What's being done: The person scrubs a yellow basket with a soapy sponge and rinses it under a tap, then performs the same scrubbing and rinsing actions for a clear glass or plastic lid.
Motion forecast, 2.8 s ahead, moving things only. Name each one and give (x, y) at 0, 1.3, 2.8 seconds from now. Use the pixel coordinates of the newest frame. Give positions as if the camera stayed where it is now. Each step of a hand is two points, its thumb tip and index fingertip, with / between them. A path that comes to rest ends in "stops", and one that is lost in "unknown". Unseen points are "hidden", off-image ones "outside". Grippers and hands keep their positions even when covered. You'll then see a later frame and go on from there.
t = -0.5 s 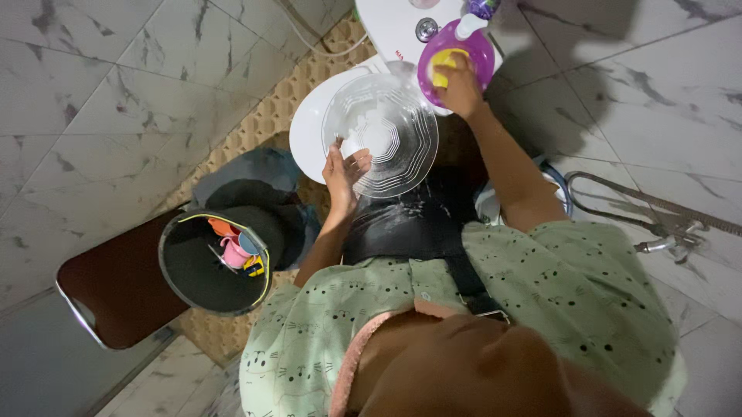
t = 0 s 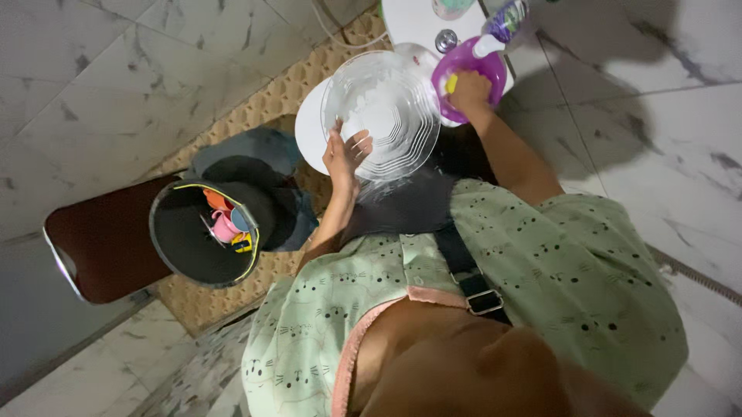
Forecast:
clear ribbed glass lid: (380, 116) (431, 78) (459, 77)
yellow sponge: (456, 85) (472, 91) (414, 132)
left hand: (333, 131)/(340, 120) (371, 85)/(389, 73) (382, 87)/(402, 100)
right hand: (446, 97)/(459, 79) (454, 116)/(447, 82) (415, 122)/(413, 96)

